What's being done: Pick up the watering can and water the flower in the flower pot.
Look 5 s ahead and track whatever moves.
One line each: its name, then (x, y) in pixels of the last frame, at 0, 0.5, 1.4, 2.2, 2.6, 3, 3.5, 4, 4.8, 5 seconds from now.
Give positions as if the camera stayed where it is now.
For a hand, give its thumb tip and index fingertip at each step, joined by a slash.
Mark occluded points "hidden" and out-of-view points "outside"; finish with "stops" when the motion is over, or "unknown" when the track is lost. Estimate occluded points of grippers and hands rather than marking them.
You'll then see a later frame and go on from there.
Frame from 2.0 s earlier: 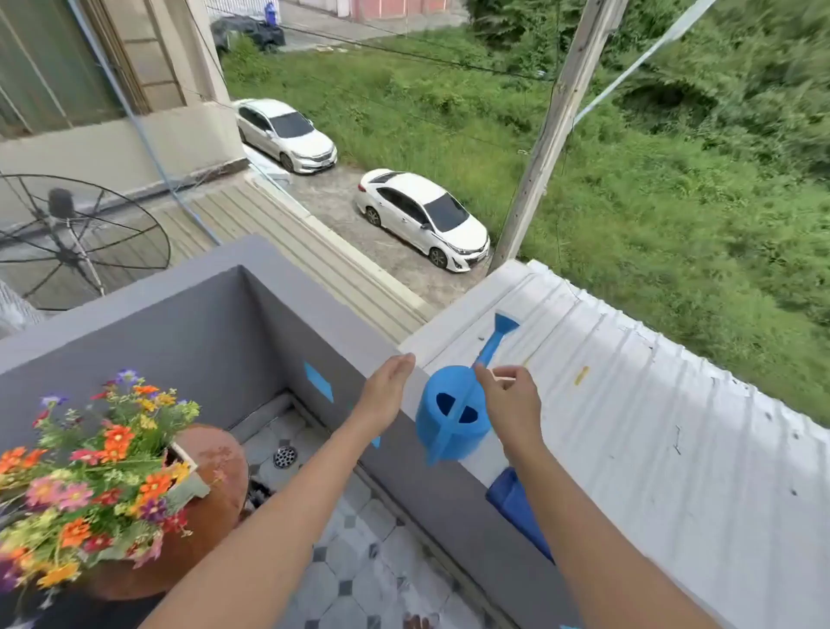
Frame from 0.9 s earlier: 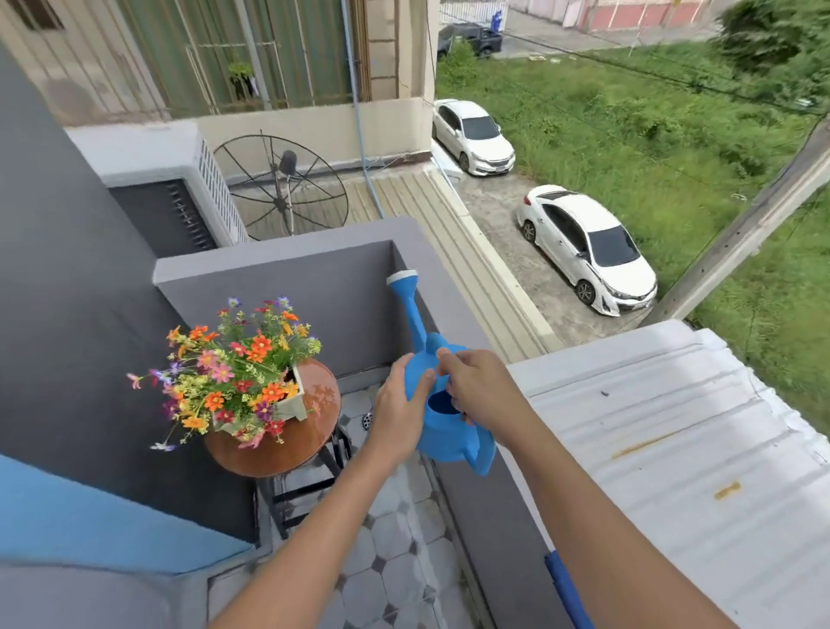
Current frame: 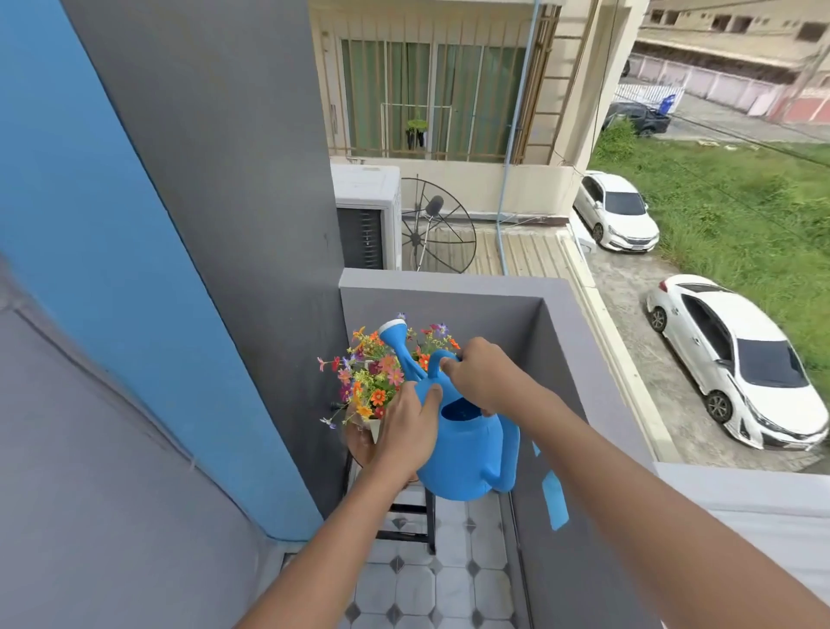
blue plastic watering can: (459, 433) (442, 440) (473, 468) (399, 492) (415, 520) (465, 558) (467, 518) (454, 494) (462, 455) (465, 464)
left hand: (436, 383)/(431, 396) (424, 385)/(420, 402) (468, 405)/(462, 420) (384, 427)/(377, 444) (411, 450)/(403, 459) (455, 482)/(445, 493) (463, 448)/(455, 457) (449, 426)/(440, 437) (456, 394)/(446, 407) (456, 403)/(447, 418)
right hand: (456, 358)/(465, 380) (449, 378)/(445, 372) (476, 382)/(489, 404) unknown

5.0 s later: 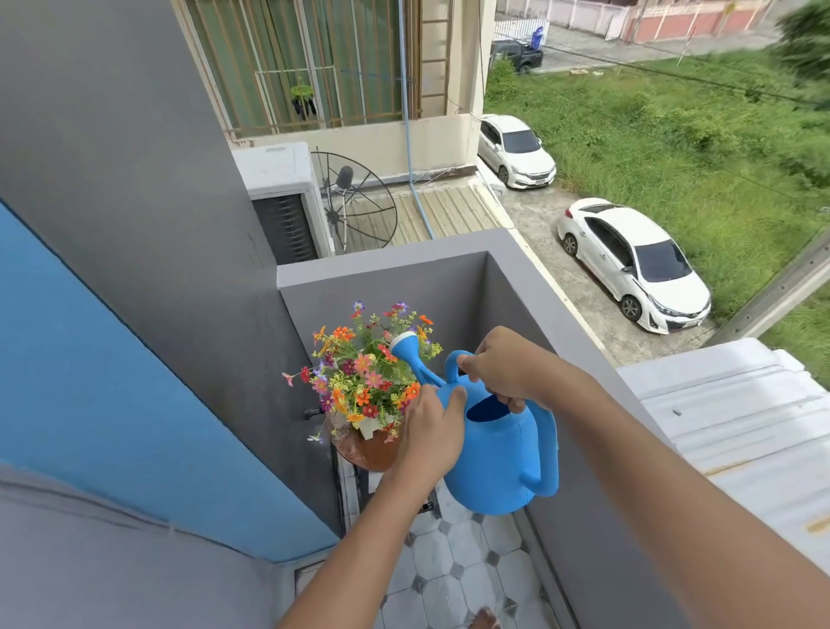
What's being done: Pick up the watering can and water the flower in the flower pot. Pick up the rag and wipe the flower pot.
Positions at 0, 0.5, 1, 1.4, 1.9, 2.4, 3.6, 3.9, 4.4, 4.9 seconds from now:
blue plastic watering can: (488, 441) (515, 389) (642, 386) (682, 422) (671, 428) stops
dark blue rag: hidden hidden (810, 616) (810, 616) (810, 616) (810, 616) (642, 466) (538, 421) (497, 397) (485, 378)
left hand: (460, 383)/(451, 399) (510, 349)/(497, 350) (645, 349)/(638, 348) (694, 379)/(696, 384) (689, 392)/(685, 384) outside (607, 479)/(628, 471) (473, 423)/(483, 427) (434, 386)/(439, 394) (415, 397)/(422, 405)
right hand: (464, 358)/(478, 378) (522, 334)/(531, 359) (684, 341)/(656, 355) (727, 386)/(696, 384) (732, 398)/(695, 412) outside (632, 466)/(626, 470) (541, 428)/(539, 427) (500, 407)/(497, 405) (487, 385)/(484, 377)

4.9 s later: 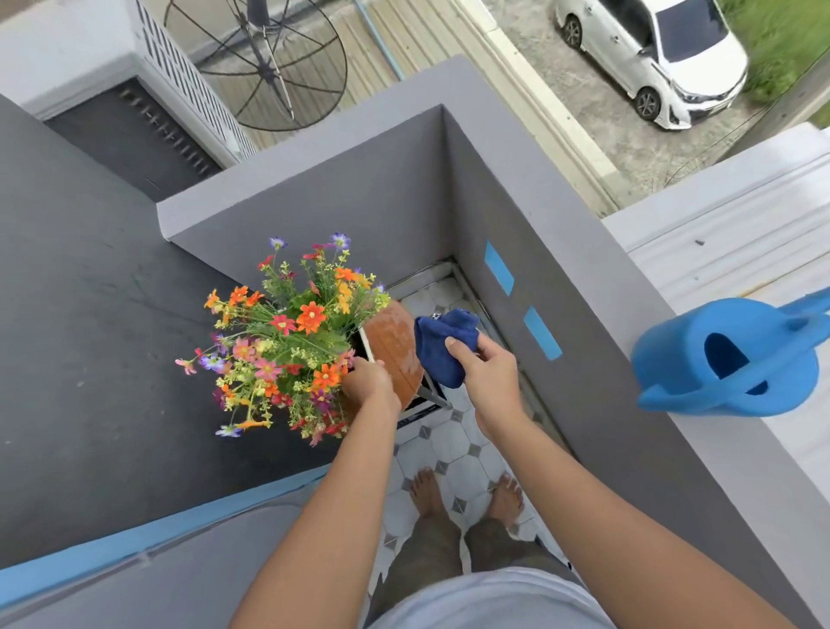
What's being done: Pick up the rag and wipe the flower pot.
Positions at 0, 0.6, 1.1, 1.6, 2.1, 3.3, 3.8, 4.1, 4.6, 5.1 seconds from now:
dark blue rag: (445, 344) (361, 271) (290, 284) (263, 314) (246, 320) (330, 188) (309, 206) (331, 217) (371, 253) (440, 89)
white pot with colorful flowers: (301, 348) (262, 323) (184, 268) (156, 253) (129, 246) (200, 191) (182, 161) (201, 160) (224, 127) (222, 133)
left hand: (367, 363)/(382, 365) (293, 377)/(300, 377) (237, 332)/(233, 341) (209, 318)/(203, 326) (191, 312)/(188, 321) (271, 274)/(270, 287) (252, 241)/(249, 254) (266, 242)/(263, 258) (279, 221)/(268, 233) (295, 231)/(295, 251)
right hand: (452, 344)/(448, 333) (358, 289)/(356, 275) (289, 294)/(292, 273) (274, 346)/(273, 301) (262, 362)/(249, 309) (327, 193)/(323, 199) (308, 248)/(300, 192) (334, 254)/(334, 202) (366, 298)/(358, 246) (423, 125)/(438, 74)

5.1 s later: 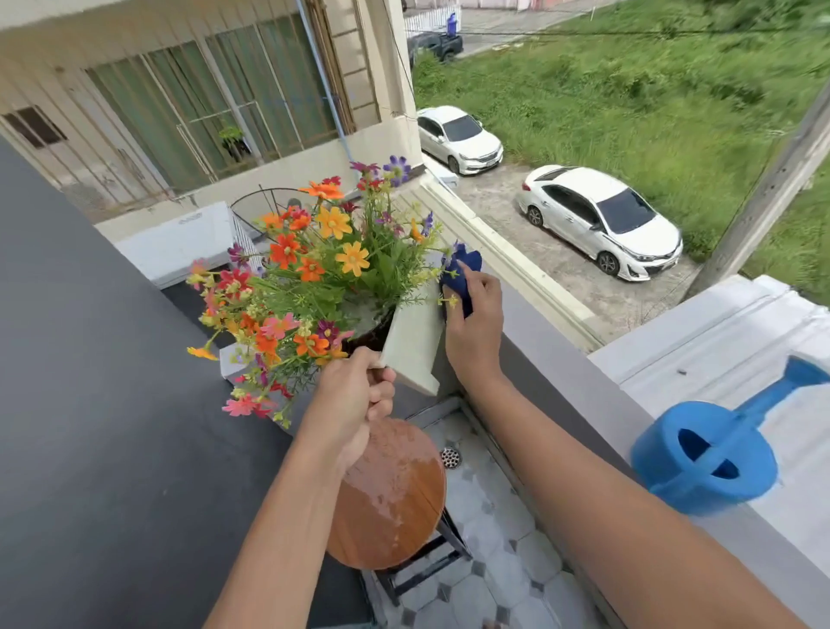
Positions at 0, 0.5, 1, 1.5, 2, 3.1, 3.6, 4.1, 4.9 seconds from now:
dark blue rag: (459, 275) (423, 352) (476, 280) (478, 312) (468, 335) (439, 291) (460, 264) (434, 358) (442, 269)
white pot with colorful flowers: (344, 302) (346, 284) (366, 284) (389, 292) (400, 285) (355, 270) (355, 284) (345, 275) (346, 282)
left hand: (378, 355)/(382, 366) (368, 342)/(369, 347) (339, 345)/(334, 353) (336, 338)/(337, 360) (382, 350)/(344, 334) (365, 344)/(388, 341) (365, 361)/(389, 355) (351, 342)/(358, 340) (362, 363)/(377, 359)
right hand: (449, 293)/(455, 266) (411, 361)/(414, 342) (476, 268)/(474, 292) (457, 292)/(479, 300) (464, 316)/(488, 323) (431, 311)/(439, 278) (451, 269)/(462, 245) (427, 384)/(432, 340) (434, 274)/(437, 261)

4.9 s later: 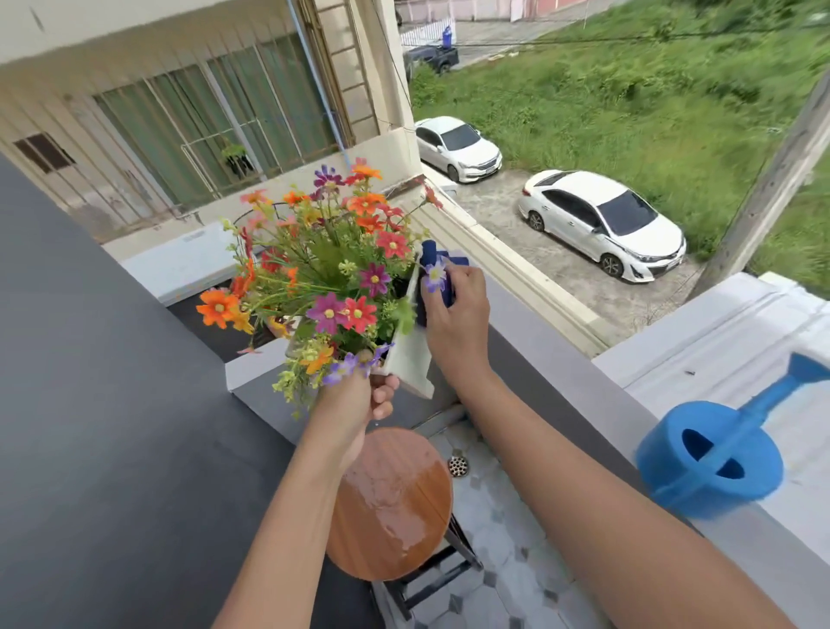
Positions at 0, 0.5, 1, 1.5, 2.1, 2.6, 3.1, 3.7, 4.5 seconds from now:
dark blue rag: (438, 278) (438, 309) (468, 335) (458, 359) (418, 338) (434, 274) (406, 355) (424, 347) (366, 384)
white pot with colorful flowers: (345, 293) (341, 294) (376, 305) (384, 305) (350, 302) (341, 314) (330, 298) (337, 300) (293, 341)
left hand: (363, 372)/(377, 368) (362, 373)/(374, 372) (316, 347)/(325, 376) (306, 365)/(323, 367) (369, 350)/(393, 374) (363, 362)/(380, 377) (346, 360)/(364, 365) (345, 366)/(360, 371) (301, 401)/(317, 400)
right hand: (430, 282)/(433, 270) (425, 318)/(433, 291) (458, 296)/(468, 311) (445, 319)/(448, 337) (395, 346)/(415, 359) (424, 285)/(429, 261) (400, 366)/(404, 334) (411, 354)/(415, 328) (367, 399)/(363, 376)

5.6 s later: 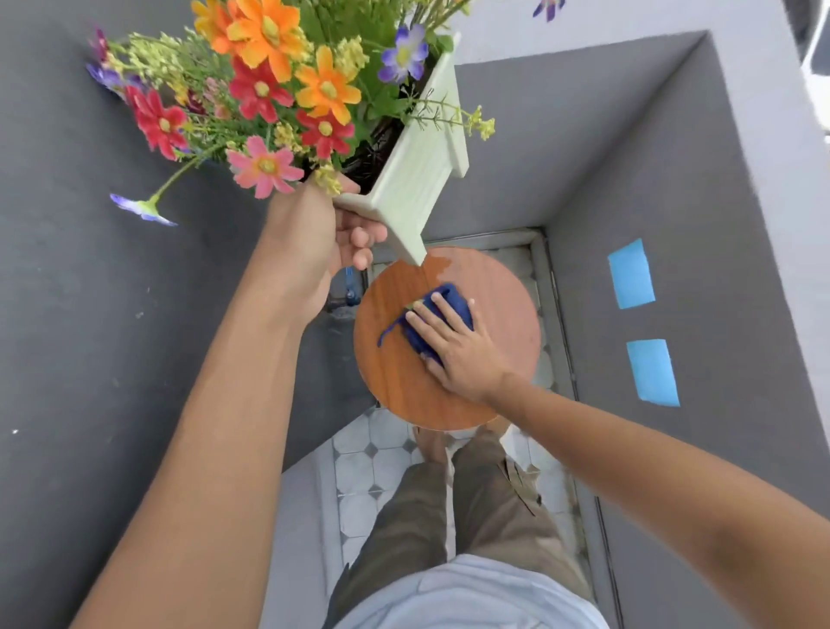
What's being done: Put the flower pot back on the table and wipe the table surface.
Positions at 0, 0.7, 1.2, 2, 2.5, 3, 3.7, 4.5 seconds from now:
dark blue rag: (436, 320) (379, 379) (397, 299) (372, 354) (515, 295) (431, 392) (461, 413) (445, 333)
white pot with colorful flowers: (337, 117) (337, 116) (333, 128) (352, 147) (376, 164) (404, 181) (392, 169) (338, 145)
left hand: (340, 197)/(364, 195) (338, 180)/(360, 177) (340, 185)/(363, 185) (355, 208)/(380, 207) (376, 226)/(399, 222) (402, 240)/(423, 234) (394, 227)/(415, 229) (346, 201)/(367, 205)
right hand: (426, 355)/(415, 314) (389, 413)/(360, 394) (392, 338)/(375, 303) (368, 394)/(353, 361) (493, 320)/(499, 285) (428, 424)/(415, 394) (466, 449)/(444, 424) (455, 363)/(429, 340)

